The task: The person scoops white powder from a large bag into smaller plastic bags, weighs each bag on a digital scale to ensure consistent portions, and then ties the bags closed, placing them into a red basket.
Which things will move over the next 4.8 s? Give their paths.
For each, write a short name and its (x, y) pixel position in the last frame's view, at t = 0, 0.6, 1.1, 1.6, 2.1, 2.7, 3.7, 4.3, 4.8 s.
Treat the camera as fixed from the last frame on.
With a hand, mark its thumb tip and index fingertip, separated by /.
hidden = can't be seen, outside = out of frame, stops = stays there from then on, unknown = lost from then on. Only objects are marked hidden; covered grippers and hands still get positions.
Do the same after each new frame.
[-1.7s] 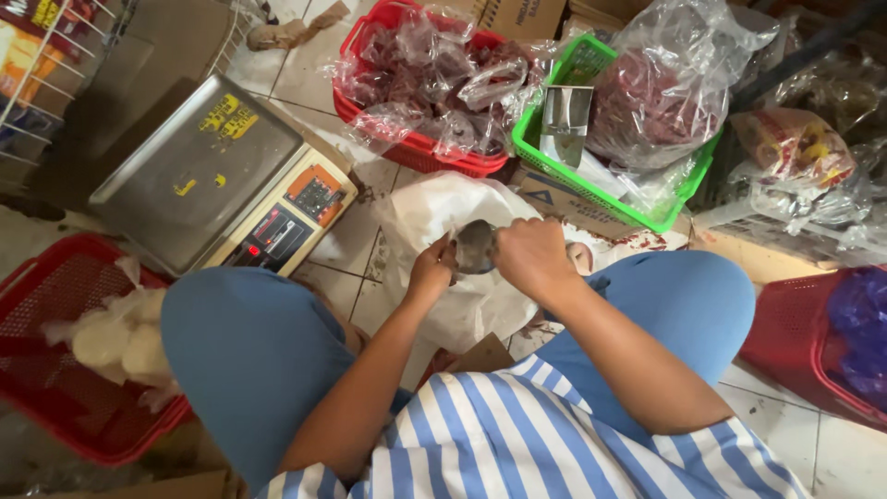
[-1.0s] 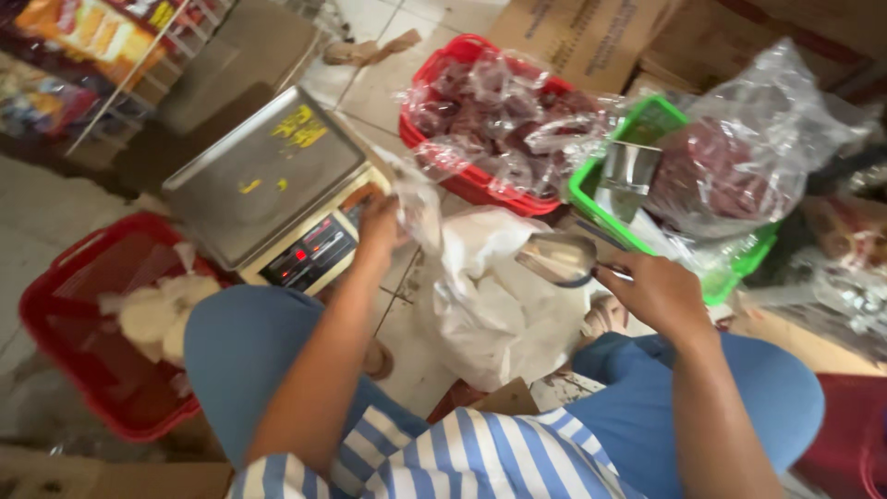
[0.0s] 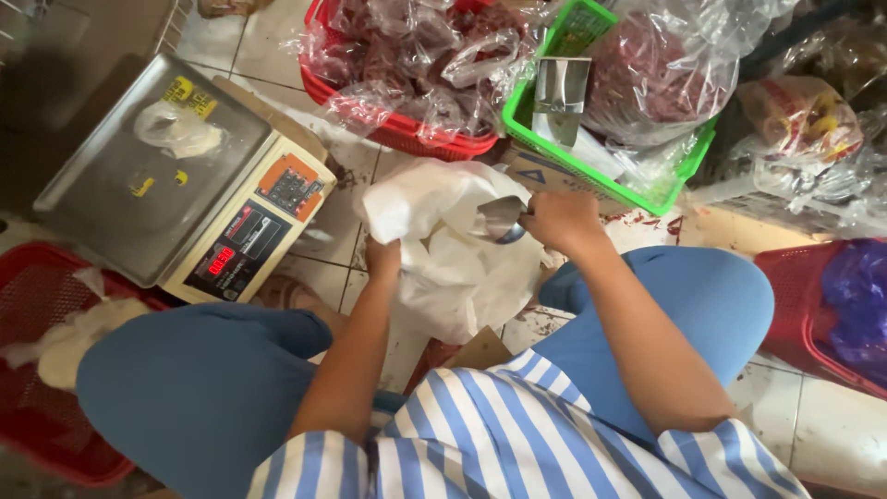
metal scoop with handle: (502, 219) (466, 139) (440, 84) (481, 39) (578, 12) (621, 7) (437, 70) (461, 79) (524, 60)
large white sack: (450, 249) (442, 242) (441, 225) (441, 196) (412, 190) (390, 183) (365, 204) (392, 207) (371, 152)
left hand: (397, 232)/(386, 225) (370, 223)/(374, 219) (383, 211)/(364, 175) (398, 227)/(362, 217) (307, 217)/(289, 173) (311, 116)/(297, 77) (393, 190)/(357, 120) (355, 257)/(243, 269) (261, 185)/(211, 140)
right hand: (521, 220)/(536, 222) (503, 220)/(525, 155) (475, 153)/(486, 148) (477, 145)/(468, 133) (550, 127)/(551, 109) (558, 122)/(604, 90) (464, 165)/(466, 162) (477, 175)/(477, 171) (506, 147)/(508, 151)

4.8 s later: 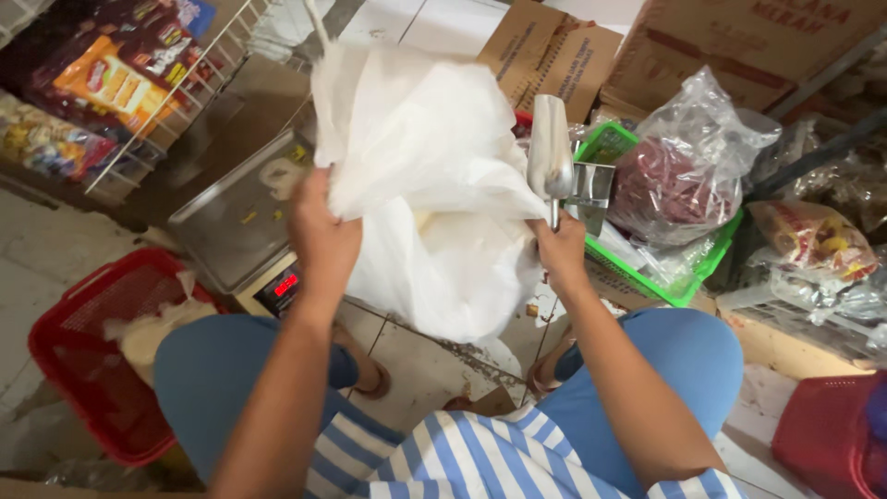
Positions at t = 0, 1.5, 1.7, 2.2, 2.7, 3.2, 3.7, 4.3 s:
metal scoop with handle: (550, 155) (462, 275) (460, 286) (456, 305) hidden hidden hidden (463, 309)
large white sack: (430, 194) (462, 233) (454, 272) (433, 288) (425, 285) (422, 293) (472, 280) (456, 291)
left hand: (353, 201)/(332, 165) (395, 233)/(408, 203) (396, 265)/(407, 244) (383, 271)/(396, 256) (441, 325)/(365, 297) (401, 314)/(348, 332) (475, 284)/(454, 255) (432, 283)/(405, 249)
right hand: (530, 215)/(532, 219) (479, 292)/(480, 292) (480, 315)/(481, 317) (466, 315)/(469, 313) (454, 301)/(454, 293) (453, 300)/(455, 297) (477, 296)/(479, 285) (489, 311)/(485, 310)

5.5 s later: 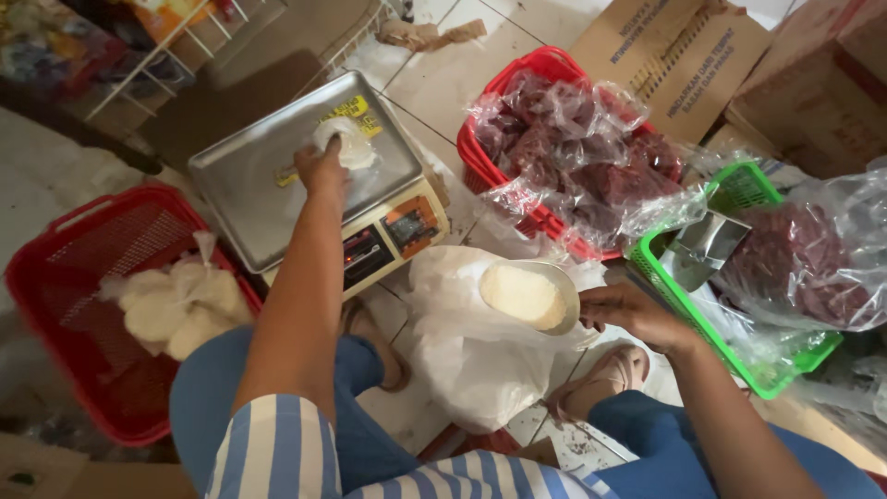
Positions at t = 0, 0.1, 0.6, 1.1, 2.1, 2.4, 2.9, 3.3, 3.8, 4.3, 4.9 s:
metal scoop with handle: (532, 297) (529, 294) (546, 280) (612, 361) (593, 359) (575, 345) (570, 364) (533, 357) (551, 326) hidden hidden
large white sack: (485, 340) (485, 340) (485, 340) (485, 340) (485, 340) (485, 340) (497, 306) (494, 304) (503, 297) stops
small clear bag of white powder: (345, 143) (346, 142) (460, 241) (556, 376) (419, 233) (379, 184) (394, 172) stops
left hand: (330, 134)/(323, 139) (329, 133)/(325, 136) (438, 196)/(436, 193) (563, 303)/(560, 296) (399, 172)/(397, 160) (357, 187)/(344, 173) (471, 339)/(414, 293) (458, 338)/(405, 328) (454, 336)/(443, 314) (454, 332)/(450, 316) (467, 337)/(463, 320)
right hand: (586, 314)/(570, 308) (584, 312)/(568, 305) (613, 318)/(593, 308) (683, 388)/(670, 383) (662, 387)/(646, 375) (641, 368)/(624, 353) (602, 372)/(607, 361) (554, 365)/(564, 363) (574, 343)/(573, 344) (563, 328)/(560, 309) (548, 342)/(544, 337)

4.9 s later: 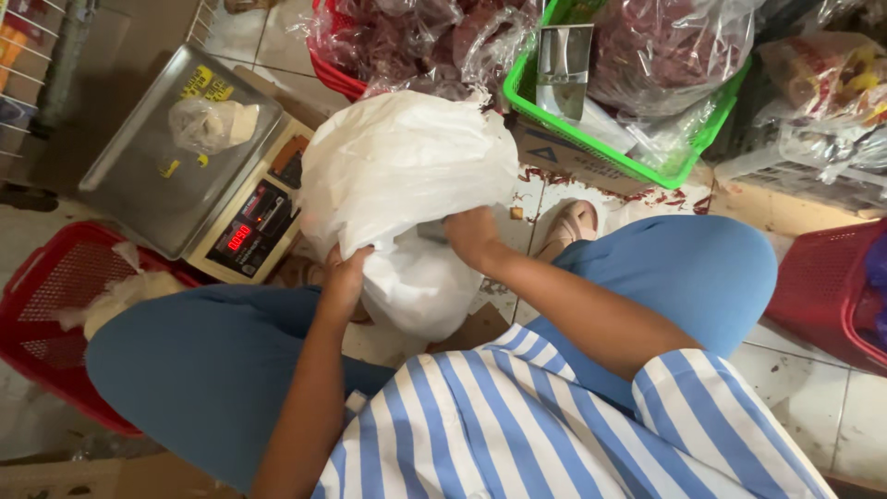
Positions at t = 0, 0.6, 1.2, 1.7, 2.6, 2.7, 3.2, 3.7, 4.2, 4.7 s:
metal scoop with handle: hidden hidden hidden hidden (407, 205) (393, 210) (410, 222) (448, 253) (356, 153) (216, 127)
large white sack: (409, 205) (415, 203) (416, 209) (441, 171) (410, 161) (398, 163) (399, 174) (400, 191) (357, 263) (357, 263)
small clear bag of white powder: (212, 125) (212, 125) (212, 125) (212, 125) (212, 125) (212, 125) (212, 125) (212, 125) (212, 125) (191, 141)
left hand: (369, 249)/(368, 237) (351, 249)/(347, 238) (357, 252)/(349, 237) (513, 212)/(517, 182) (374, 195)/(376, 158) (333, 188)/(336, 158) (305, 189)/(309, 160) (350, 202)/(339, 182) (302, 195)/(296, 195) (220, 149)/(201, 142)
right hand: (460, 229)/(458, 226) (446, 211)/(446, 197) (433, 220)/(428, 201) (470, 193)/(473, 187) (428, 212)/(426, 200) (419, 216)/(419, 196) (452, 238)/(456, 228) (518, 230)/(503, 228) (423, 159)/(416, 158) (271, 110)/(288, 110)

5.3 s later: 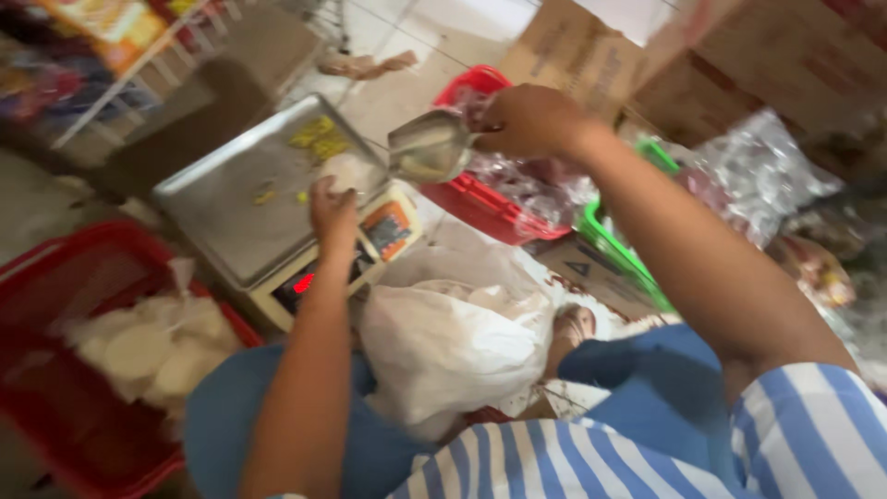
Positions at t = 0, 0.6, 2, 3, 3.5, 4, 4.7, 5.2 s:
metal scoop with handle: (431, 147) (691, 230) (687, 244) stops
large white sack: (455, 333) (502, 333) (552, 276) (534, 257) (518, 273) (524, 262) (525, 261) (513, 258)
small clear bag of white powder: (349, 176) (396, 166) stops
left hand: (353, 190)/(334, 176) (527, 335)/(514, 275) (485, 236)/(482, 218) (438, 259)/(440, 246) (455, 237)/(444, 222) (511, 330)/(484, 315) (494, 298)/(481, 281) (460, 284)/(453, 285)
right hand: (484, 144)/(498, 140) (735, 251)/(732, 240) (598, 282)/(606, 248) (663, 234)/(677, 217) (604, 261)/(599, 221) (576, 268)/(589, 222) (534, 308)/(524, 293) (534, 297)/(526, 288)

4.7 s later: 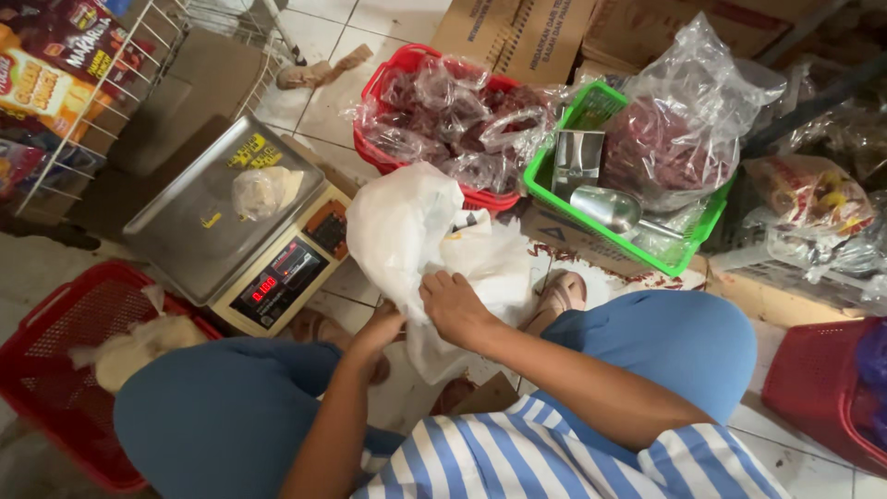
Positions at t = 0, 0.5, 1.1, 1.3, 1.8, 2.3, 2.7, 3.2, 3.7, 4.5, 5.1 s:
large white sack: (437, 263) (428, 262) (413, 278) (428, 295) (387, 272) (413, 248) (443, 260) (435, 247) (417, 257) (427, 207) (452, 288)
left hand: (412, 305)/(408, 289) (384, 295)/(387, 296) (314, 296)/(313, 296) (288, 300)/(296, 299) (343, 266)/(363, 260) (330, 255)/(337, 243) (401, 327)/(380, 312) (325, 294)/(324, 268) (365, 263)/(376, 244) (246, 241)/(248, 240) (255, 246)/(274, 231)
right hand: (438, 312)/(427, 298) (440, 301)/(429, 292) (530, 212)/(519, 209) (566, 197)/(551, 196) (445, 283)/(450, 289) (465, 246)/(462, 260) (461, 249)/(461, 266) (556, 181)/(555, 194) (436, 289)/(437, 287) (637, 172)/(613, 155) (662, 180)/(666, 172)

